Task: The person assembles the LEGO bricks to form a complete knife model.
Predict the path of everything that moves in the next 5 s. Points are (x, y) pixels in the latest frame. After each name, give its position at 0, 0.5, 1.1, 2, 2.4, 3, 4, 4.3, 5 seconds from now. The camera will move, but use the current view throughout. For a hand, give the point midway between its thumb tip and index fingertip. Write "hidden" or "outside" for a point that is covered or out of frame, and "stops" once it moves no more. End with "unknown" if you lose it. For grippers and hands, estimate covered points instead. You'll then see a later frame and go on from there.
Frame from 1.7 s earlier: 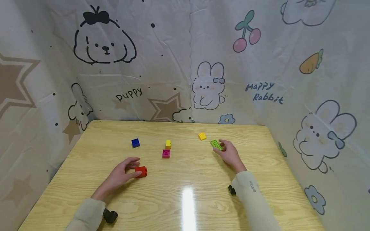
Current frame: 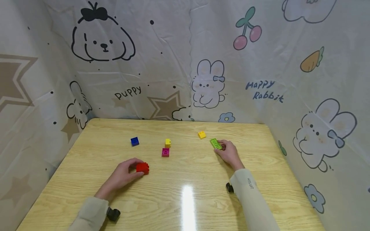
red LEGO brick: (143, 168) (155, 167) (175, 169) (182, 172) stops
lime green LEGO plate: (216, 144) (216, 144) (216, 144) (216, 144) (216, 144) (216, 144) (200, 147) (190, 152) (181, 159)
left hand: (145, 166) (157, 164) (176, 168) (183, 170) (183, 171) (183, 171) (174, 156) (175, 153) (177, 157)

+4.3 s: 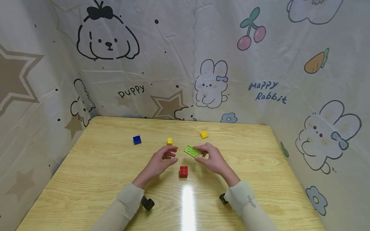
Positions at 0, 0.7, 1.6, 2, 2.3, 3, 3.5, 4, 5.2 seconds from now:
lime green LEGO plate: (193, 151) (183, 158) (183, 156) (182, 157) (183, 158) (184, 163) (184, 167) stops
left hand: (178, 152) (179, 156) (177, 154) (178, 155) (178, 157) (179, 162) (180, 166) stops
right hand: (193, 152) (186, 159) (186, 155) (187, 154) (187, 154) (187, 162) (187, 166) stops

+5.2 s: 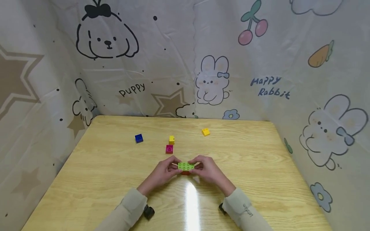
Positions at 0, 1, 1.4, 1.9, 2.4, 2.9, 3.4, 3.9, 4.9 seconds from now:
magenta LEGO brick: (169, 149) (169, 149) (169, 149) (169, 149) (170, 150) (169, 147) (171, 147) (174, 149) (181, 160)
left hand: (182, 165) (182, 165) (174, 151) (170, 146) (172, 147) (172, 146) (173, 145) (175, 147) (181, 159)

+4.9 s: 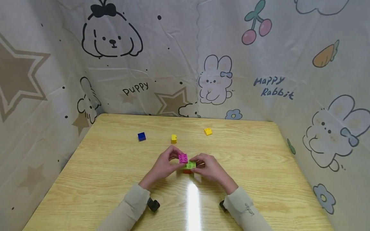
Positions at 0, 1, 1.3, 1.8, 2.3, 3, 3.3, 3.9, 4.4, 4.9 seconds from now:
left hand: (183, 158) (189, 160) (189, 160) (189, 161) (190, 161) (189, 162) (189, 162) (185, 157) (152, 131) (145, 133)

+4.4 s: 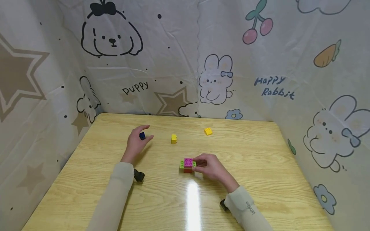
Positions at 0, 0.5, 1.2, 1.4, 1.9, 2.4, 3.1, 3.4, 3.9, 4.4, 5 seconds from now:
blue LEGO brick: (142, 136) (141, 135) (147, 136) (153, 136) (164, 139) (170, 141) (177, 149) (179, 151) (183, 156) (186, 159) (188, 160)
left hand: (152, 131) (145, 133) (150, 135) (155, 135) (166, 138) (172, 140) (178, 147) (180, 150) (185, 155) (189, 158) (190, 159)

